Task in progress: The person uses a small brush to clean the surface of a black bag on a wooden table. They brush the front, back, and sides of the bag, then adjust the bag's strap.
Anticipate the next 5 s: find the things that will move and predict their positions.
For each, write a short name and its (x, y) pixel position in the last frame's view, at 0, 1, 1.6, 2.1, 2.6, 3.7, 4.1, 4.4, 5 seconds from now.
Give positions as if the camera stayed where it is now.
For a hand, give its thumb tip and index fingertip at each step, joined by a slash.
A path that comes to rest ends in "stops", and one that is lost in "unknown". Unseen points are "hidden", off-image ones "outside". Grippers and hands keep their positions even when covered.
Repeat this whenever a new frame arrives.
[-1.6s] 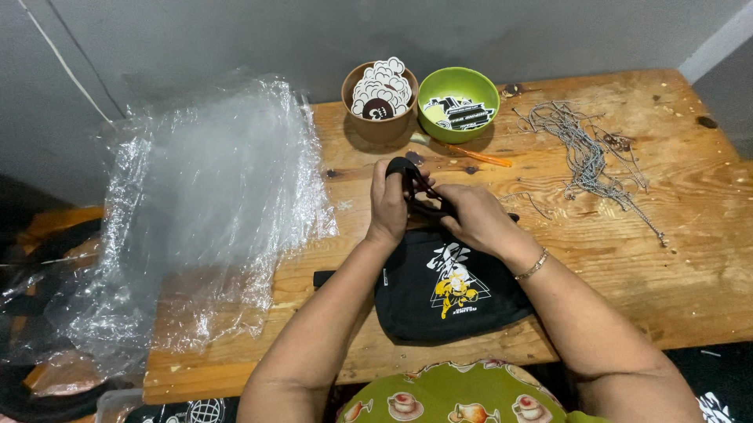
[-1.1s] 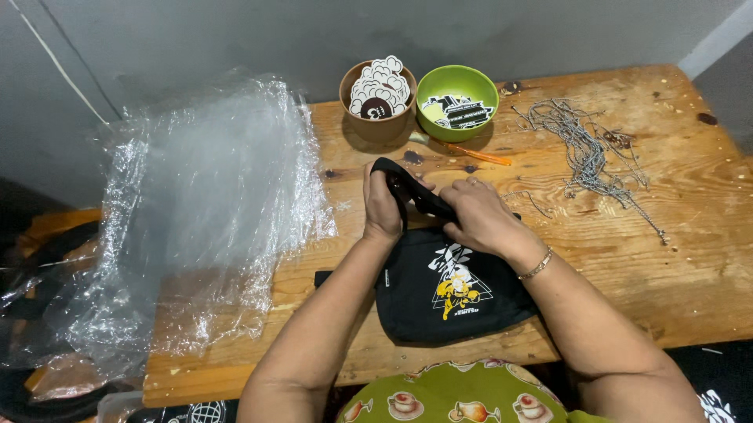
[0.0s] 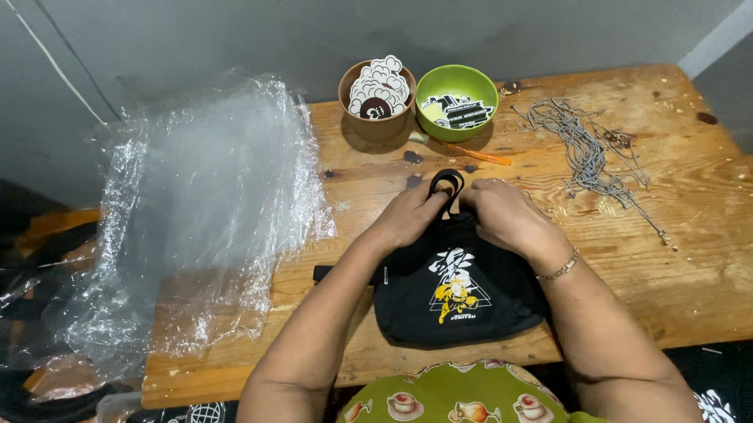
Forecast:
black printed bag with strap: (455, 283) (454, 287) (455, 294) (458, 298) (457, 297) (448, 263) (441, 244) stops
left hand: (449, 192)/(444, 200) (456, 205)/(433, 177) (466, 230)/(448, 189) (479, 273)/(444, 217) (443, 276)/(436, 233) (426, 220)/(424, 203) (455, 225)/(444, 218) (449, 236)/(450, 204) (445, 220)/(441, 208)
right hand: (480, 224)/(469, 211) (448, 219)/(451, 220) (443, 221)/(440, 198) (465, 241)/(463, 235) (458, 239)/(455, 233) (459, 226)/(451, 206) (467, 209)/(459, 193) (465, 208)/(453, 194) (463, 209)/(449, 199)

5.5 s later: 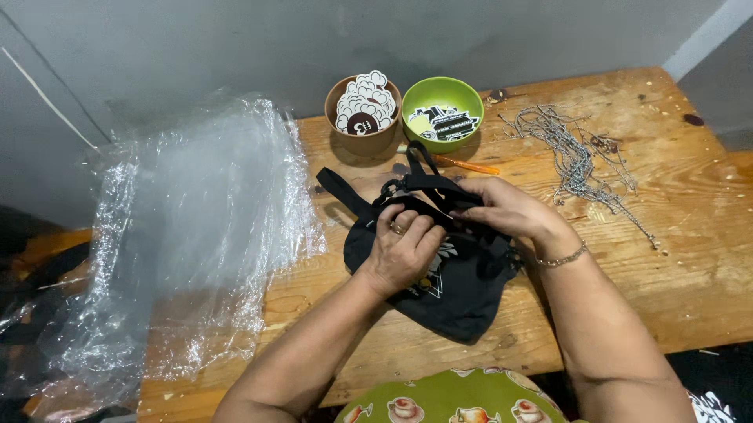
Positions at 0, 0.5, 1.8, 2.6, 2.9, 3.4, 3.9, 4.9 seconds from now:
black printed bag with strap: (431, 264) (439, 273) (430, 294) (431, 281) (430, 266) stops
left hand: (441, 234)/(440, 233) (457, 262)/(451, 261) (446, 251)/(412, 232) (423, 239)/(401, 226) (414, 222)/(404, 207) (413, 221)/(402, 200) (402, 217)/(398, 209) (391, 212)/(385, 209)
right hand: (451, 216)/(437, 208) (453, 235)/(439, 224) (451, 251)/(451, 255) (448, 248)/(451, 236) (451, 234)/(452, 220) (421, 223)/(433, 211) (418, 225)/(415, 211) (423, 221)/(429, 212)

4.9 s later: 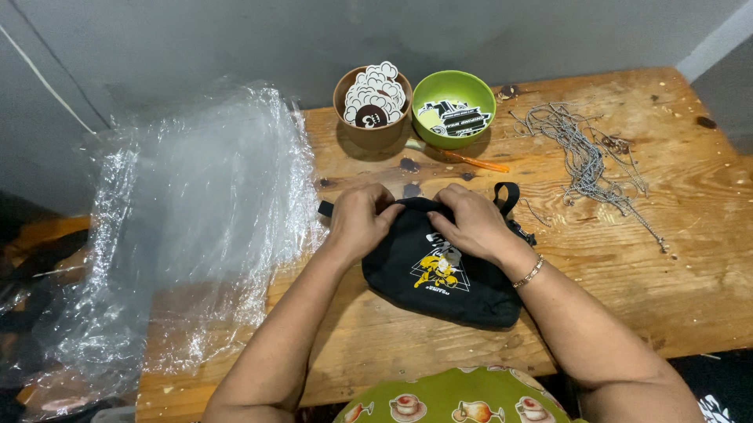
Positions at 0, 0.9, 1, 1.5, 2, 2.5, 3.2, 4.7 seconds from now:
black printed bag with strap: (440, 262) (444, 269) (444, 269) (443, 274) (446, 280) (443, 293) (441, 267) (441, 269)
left hand: (398, 208)/(392, 204) (403, 227)/(398, 227) (404, 227)/(399, 230) (424, 227)/(410, 227) (418, 227)/(397, 242) (425, 230)/(402, 244) (408, 217)/(413, 211) (431, 225)/(421, 211)
right hand: (430, 217)/(436, 209) (424, 224)/(441, 221) (424, 224)/(441, 222) (425, 230)/(433, 226) (419, 236)/(432, 237) (427, 253)/(436, 245) (427, 237)/(428, 216) (429, 241)/(431, 221)

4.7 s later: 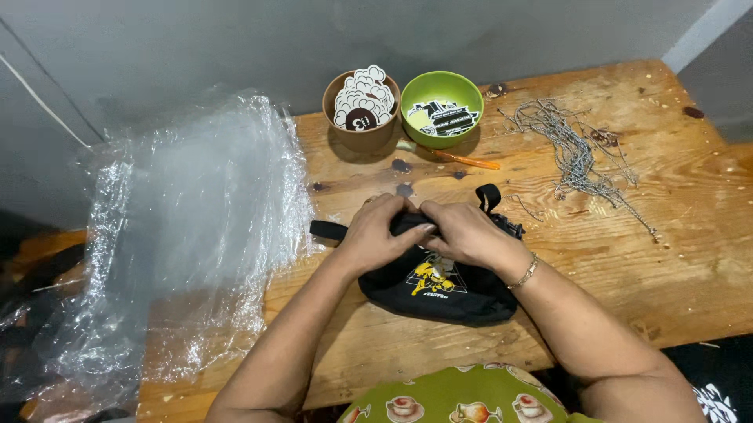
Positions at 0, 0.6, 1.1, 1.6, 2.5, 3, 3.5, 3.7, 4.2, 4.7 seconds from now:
black printed bag with strap: (435, 268) (425, 252) (417, 252) (413, 254) (417, 259) (421, 266) (424, 271) (424, 271) (424, 268) (421, 264)
left hand: (424, 225)/(414, 212) (420, 224)/(403, 202) (434, 241)/(415, 210) (428, 242)/(411, 203) (440, 235)/(428, 205) (440, 220)/(418, 225) (443, 238)/(434, 222) (446, 254)/(426, 219) (439, 254)/(428, 234) (439, 248)/(431, 233)
right hand: (422, 241)/(424, 222) (460, 190)/(469, 167) (468, 232)/(469, 197) (461, 224)/(458, 193) (456, 215)/(453, 190) (461, 208)/(456, 192) (451, 215)/(449, 196) (452, 212)/(449, 200) (438, 204)/(433, 196) (438, 207)/(428, 180)

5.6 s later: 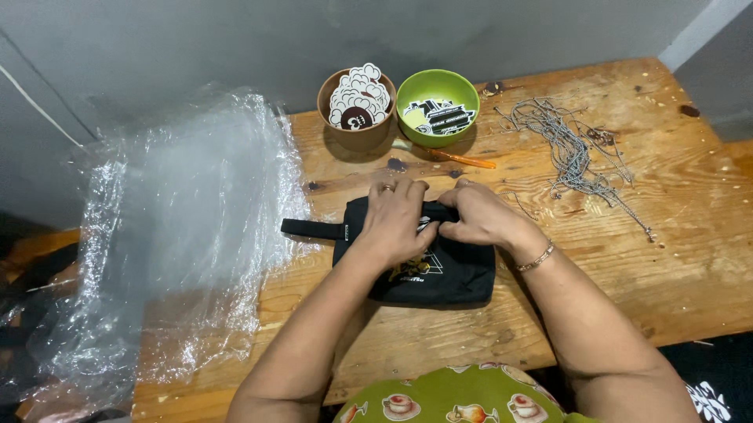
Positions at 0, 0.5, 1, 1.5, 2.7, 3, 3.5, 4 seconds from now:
left hand: (436, 228)/(427, 191) (455, 239)/(435, 175) (463, 240)/(425, 175) (470, 252)/(425, 181) (455, 249)/(448, 193) (453, 248)/(444, 193) (451, 248)/(442, 201) (458, 249)/(433, 178)
right hand: (443, 230)/(447, 220) (437, 223)/(436, 208) (432, 216)/(442, 211) (430, 222)/(446, 226) (447, 234)/(448, 219) (447, 237)/(446, 189) (439, 225)/(426, 166) (444, 220)/(437, 203)

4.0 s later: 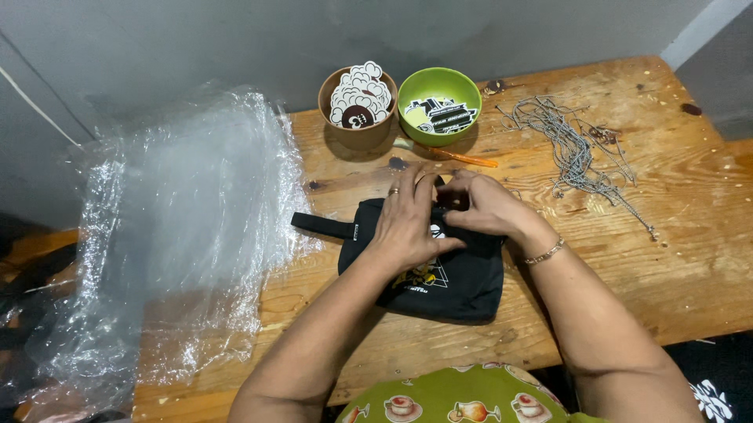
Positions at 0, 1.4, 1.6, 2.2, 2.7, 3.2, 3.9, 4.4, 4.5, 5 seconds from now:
black printed bag with strap: (422, 262) (400, 250) (396, 249) (404, 246) (412, 250) (415, 255) (412, 249) (409, 248) (411, 248) (419, 239)
left hand: (460, 248)/(435, 176) (436, 224)/(418, 207) (430, 219)/(414, 205) (432, 215)/(412, 214) (427, 228)/(422, 222) (423, 222)/(422, 208) (415, 208)/(405, 182) (437, 228)/(420, 187) (440, 234)/(421, 190) (445, 243)/(448, 189)
right hand: (446, 218)/(439, 202) (460, 235)/(465, 207) (454, 213)/(452, 197) (445, 184)/(439, 162) (448, 188)/(442, 166) (438, 207)/(450, 179) (422, 212)/(423, 174) (430, 218)/(429, 164) (432, 218)/(433, 159) (454, 221)/(463, 178)

